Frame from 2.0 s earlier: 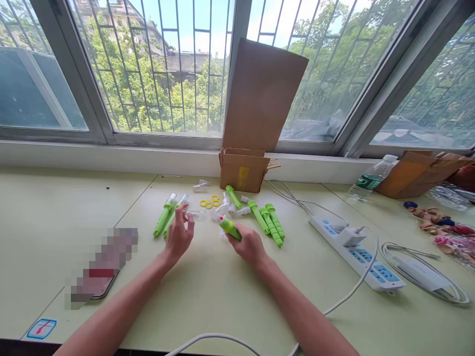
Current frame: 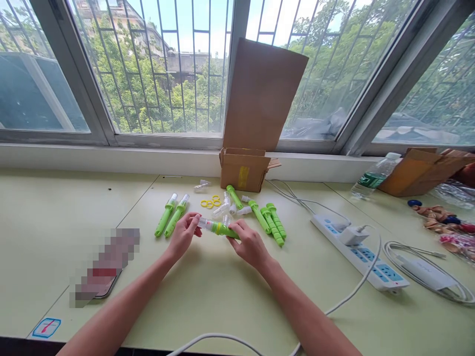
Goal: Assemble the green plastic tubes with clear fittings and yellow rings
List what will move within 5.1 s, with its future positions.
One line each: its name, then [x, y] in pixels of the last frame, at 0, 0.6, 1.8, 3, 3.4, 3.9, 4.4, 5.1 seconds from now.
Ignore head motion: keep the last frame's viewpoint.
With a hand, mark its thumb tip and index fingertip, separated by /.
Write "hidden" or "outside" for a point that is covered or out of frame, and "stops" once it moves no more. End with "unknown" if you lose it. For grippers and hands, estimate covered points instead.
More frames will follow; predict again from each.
right hand: [230, 237]/[227, 229] [229, 237]/[227, 231] [228, 240]/[229, 233] [228, 239]/[226, 229] [228, 239]/[227, 239] [227, 238]/[227, 236] [227, 236]/[230, 248] [227, 240]/[226, 232]

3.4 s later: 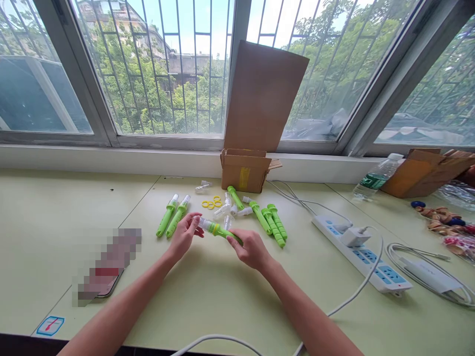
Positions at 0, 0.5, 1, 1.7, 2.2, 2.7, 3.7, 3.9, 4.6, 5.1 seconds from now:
green tube with yellow ring: [225, 233] [225, 231] [223, 233] [222, 233] [224, 237] [221, 233] [218, 239] [218, 240] [219, 244] [221, 234]
clear plastic fitting: [204, 223] [204, 224] [204, 224] [203, 227] [206, 229] [203, 228] [198, 232] [199, 232] [200, 236] [202, 231]
left hand: [201, 218]/[203, 216] [201, 218]/[202, 217] [202, 220]/[203, 217] [200, 218]/[202, 224] [203, 222]/[205, 225] [201, 218]/[201, 229] [195, 224]/[192, 233] [195, 224]/[191, 234] [196, 222]/[191, 235] [203, 218]/[202, 231]
right hand: [229, 240]/[228, 240] [228, 239]/[228, 237] [228, 236]/[231, 248] [228, 240]/[227, 233] [228, 238]/[237, 251] [228, 239]/[224, 230] [220, 246]/[218, 237] [219, 246]/[216, 239] [222, 246]/[215, 251] [229, 239]/[223, 230]

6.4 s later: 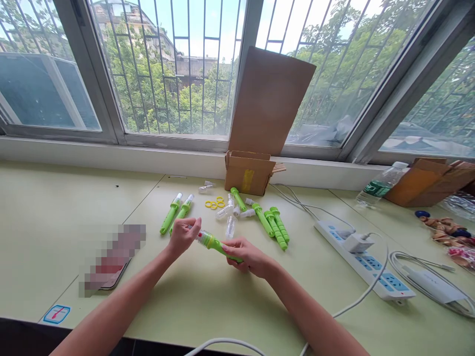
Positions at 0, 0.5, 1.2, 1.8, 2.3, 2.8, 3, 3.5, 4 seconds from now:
green tube with yellow ring: [221, 248] [222, 237] [220, 237] [221, 243] [223, 247] [226, 252] [224, 246] [221, 241] [220, 242]
clear plastic fitting: [202, 236] [203, 230] [203, 231] [202, 234] [207, 240] [209, 247] [207, 239] [204, 233] [202, 235]
left hand: [202, 220]/[190, 235] [203, 216]/[202, 230] [205, 217]/[198, 233] [203, 218]/[193, 234] [206, 225]/[195, 242] [209, 238]/[202, 247] [206, 227]/[200, 240] [203, 218]/[196, 235] [201, 220]/[193, 234]
right hand: [223, 248]/[215, 253] [225, 244]/[221, 233] [225, 245]/[220, 233] [221, 249]/[214, 244] [228, 250]/[217, 249] [232, 257]/[221, 255] [227, 251]/[218, 246] [225, 247]/[219, 235] [222, 248]/[217, 235]

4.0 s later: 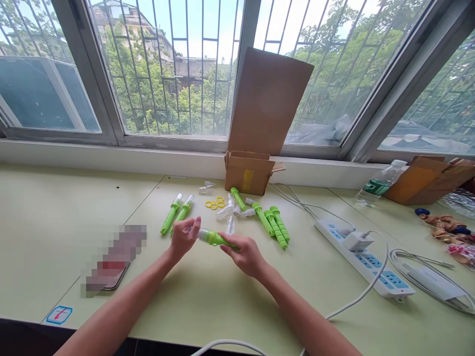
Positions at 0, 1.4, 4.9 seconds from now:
green tube with yellow ring: [221, 241] [199, 219] [189, 223]
clear plastic fitting: [203, 234] [206, 208] [196, 203]
left hand: [201, 220]/[194, 234] [196, 230]/[201, 218] unknown

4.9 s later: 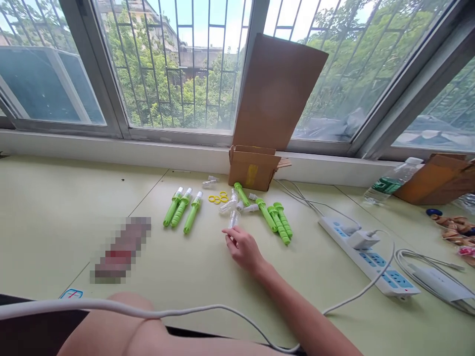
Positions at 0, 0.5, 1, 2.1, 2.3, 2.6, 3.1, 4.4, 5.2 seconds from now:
right hand: [228, 238]/[221, 234] [227, 239]/[220, 235] [227, 240]/[220, 235] [229, 242]/[226, 240] [231, 241]/[225, 238] [232, 241]/[226, 239] [231, 241]/[226, 241] [248, 223]/[242, 218] [254, 223]/[253, 213]

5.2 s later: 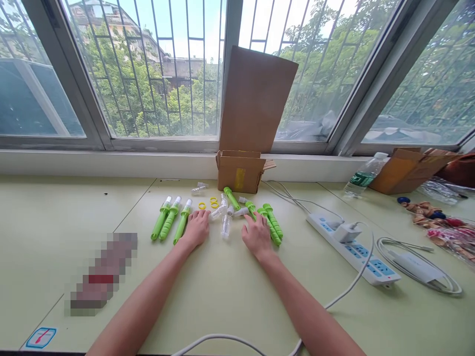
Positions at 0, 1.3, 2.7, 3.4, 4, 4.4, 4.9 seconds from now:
green plastic tube: [255, 214] [252, 216] [228, 225] stops
right hand: [247, 227]/[245, 217] [254, 227]/[249, 219] [238, 234]/[230, 221] stops

